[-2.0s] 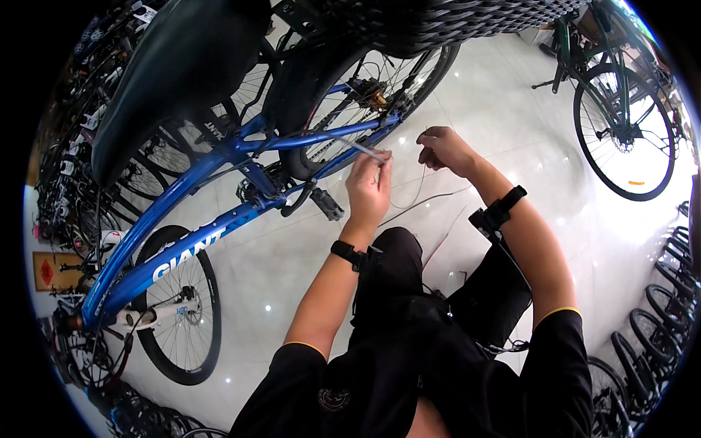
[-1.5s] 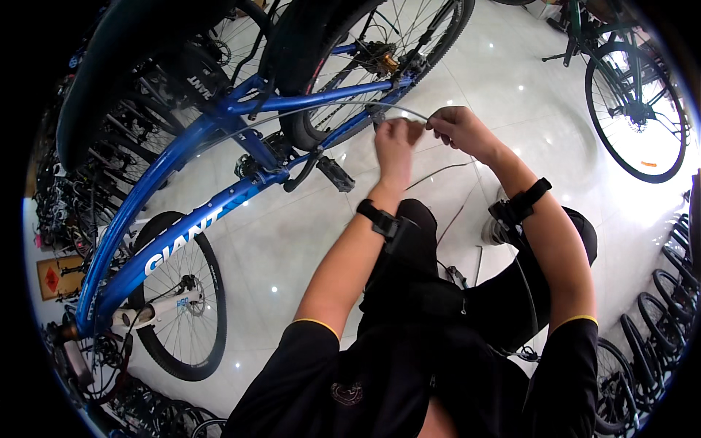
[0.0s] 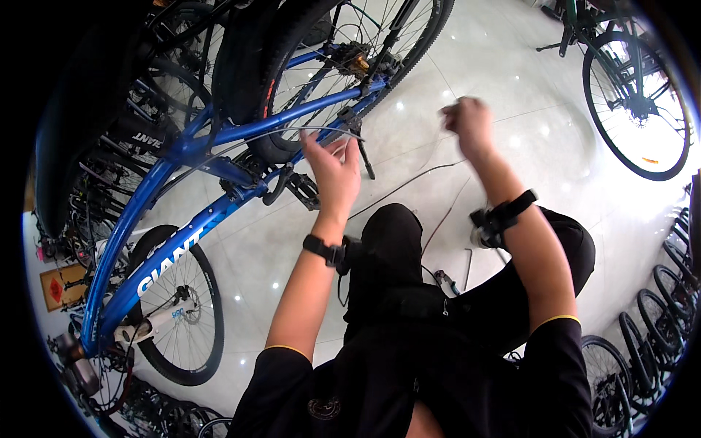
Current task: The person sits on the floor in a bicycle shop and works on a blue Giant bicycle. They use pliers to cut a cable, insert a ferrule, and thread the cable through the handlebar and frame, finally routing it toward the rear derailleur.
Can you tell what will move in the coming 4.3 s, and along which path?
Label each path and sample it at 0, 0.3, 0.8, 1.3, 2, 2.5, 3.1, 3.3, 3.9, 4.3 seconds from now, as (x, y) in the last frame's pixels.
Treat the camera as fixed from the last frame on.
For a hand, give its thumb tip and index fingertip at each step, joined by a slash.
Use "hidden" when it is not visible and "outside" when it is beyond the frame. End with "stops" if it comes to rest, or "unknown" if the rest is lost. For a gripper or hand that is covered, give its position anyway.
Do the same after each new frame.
gray brake cable housing: (268, 132) (258, 147) (253, 153) (249, 152) (245, 153) (261, 150) (265, 151) (263, 147) (250, 147) (264, 142)
thin steel inner cable: (411, 131) (359, 212) (365, 98) (364, 96) (365, 87) (368, 95) (367, 113) (368, 130) (450, 74) (377, 65)
left hand: (351, 140)/(310, 129) (354, 148)/(355, 141) (354, 117)/(355, 111) (351, 117)/(352, 112) (353, 100)/(351, 97) (370, 117)/(356, 106) (378, 151)/(386, 153) (365, 140)/(367, 141) (345, 114)/(346, 114) (372, 91)/(361, 82)
right hand: (462, 99)/(456, 102) (361, 152)/(361, 152) (344, 137)/(342, 133) (337, 138)/(334, 133) (336, 123)/(331, 120) (391, 61)/(385, 72) (395, 58)/(394, 64) (436, 53)/(438, 57) (537, 83)/(543, 87) (394, 79)/(388, 61)

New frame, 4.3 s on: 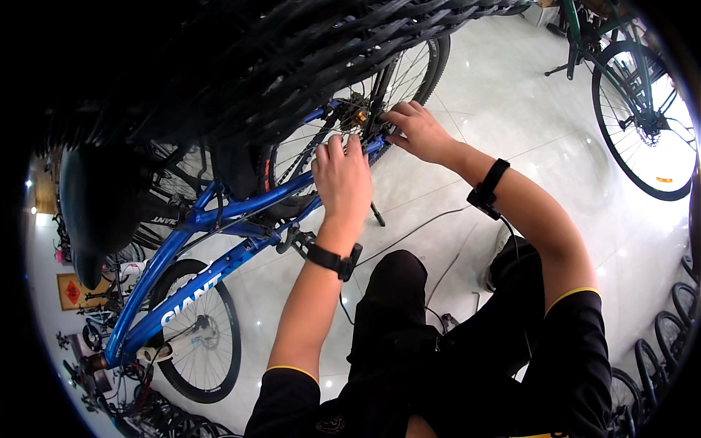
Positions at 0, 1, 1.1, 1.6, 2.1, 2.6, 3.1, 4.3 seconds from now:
left hand: (366, 154)/(355, 146) (367, 141)/(360, 144) (367, 142)/(360, 143) (361, 148)/(354, 153) (363, 144)/(356, 152) (363, 148)/(360, 143) (362, 155)/(356, 149) outside/(394, 433)
right hand: (390, 136)/(384, 118) (385, 130)/(381, 126) (385, 130)/(381, 127) (384, 134)/(374, 125) (378, 137)/(370, 129) (390, 127)/(384, 122) (378, 136)/(378, 114) (413, 129)/(415, 99)

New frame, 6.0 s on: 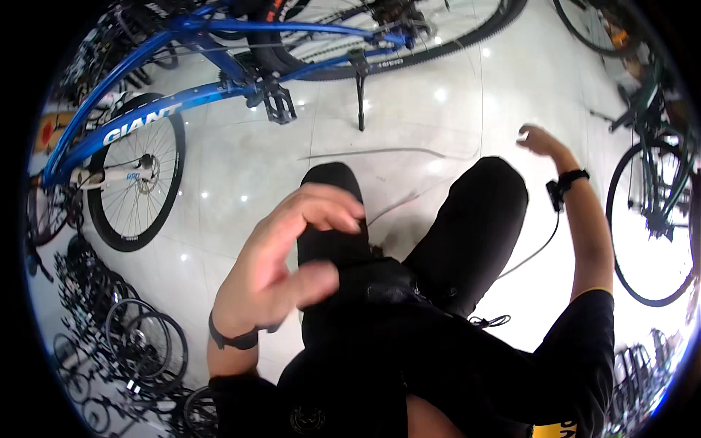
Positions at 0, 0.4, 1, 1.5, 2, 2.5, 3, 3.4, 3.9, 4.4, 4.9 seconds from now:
gray brake cable housing: (267, 60) (267, 60) (267, 60) (257, 66) (248, 73) (263, 72) (256, 76) (263, 73) (266, 68) (277, 68) (253, 70)
thin steel inner cable: hidden hidden hidden hidden hidden hidden hidden (432, 31) (391, 30) (396, 28) (390, 29)
left hand: (341, 271)/(353, 227) (223, 372)/(219, 366) outside (352, 186)/(335, 127) (361, 44)/(354, 41) (373, 40)/(371, 38) (377, 39)/(371, 40) (375, 38)/(368, 41) (377, 33)/(368, 38) (382, 33)/(375, 37) (362, 40)/(357, 38)
right hand: (517, 141)/(520, 132) (508, 146)/(512, 141) (486, 199)/(495, 193) (498, 218)/(509, 208) (569, 137)/(569, 127) (512, 217)/(517, 217) (484, 369)/(486, 371) (518, 99)/(517, 81) (402, 34)/(394, 25) (402, 34)/(396, 25) (403, 34)/(400, 25)

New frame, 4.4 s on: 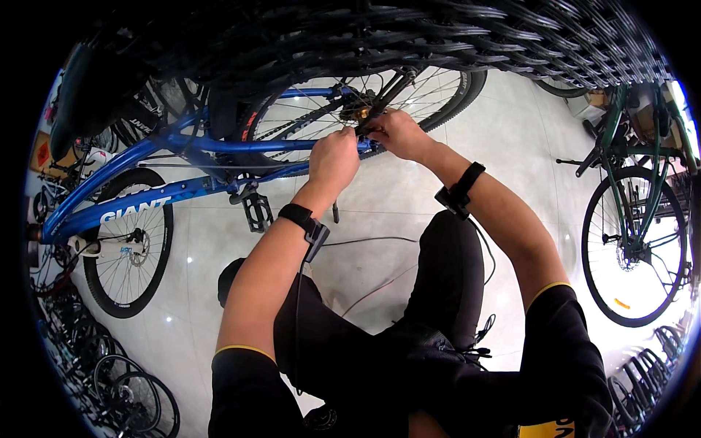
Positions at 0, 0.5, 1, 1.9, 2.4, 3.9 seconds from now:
gray brake cable housing: (263, 166) (241, 167) (242, 162) (251, 163) (249, 163) (245, 166)
thin steel inner cable: (368, 130) (363, 132) (361, 130) (379, 130) (383, 130) (370, 128)
left hand: (355, 139)/(349, 143) (336, 150)/(332, 147) (337, 146)/(334, 142) (350, 142)/(345, 142) (346, 143)/(339, 144) unknown
right hand: (373, 138)/(368, 128) (374, 138)/(372, 128) (373, 138)/(368, 127) (391, 133)/(389, 128) (396, 131)/(395, 128) (381, 129)/(384, 127)

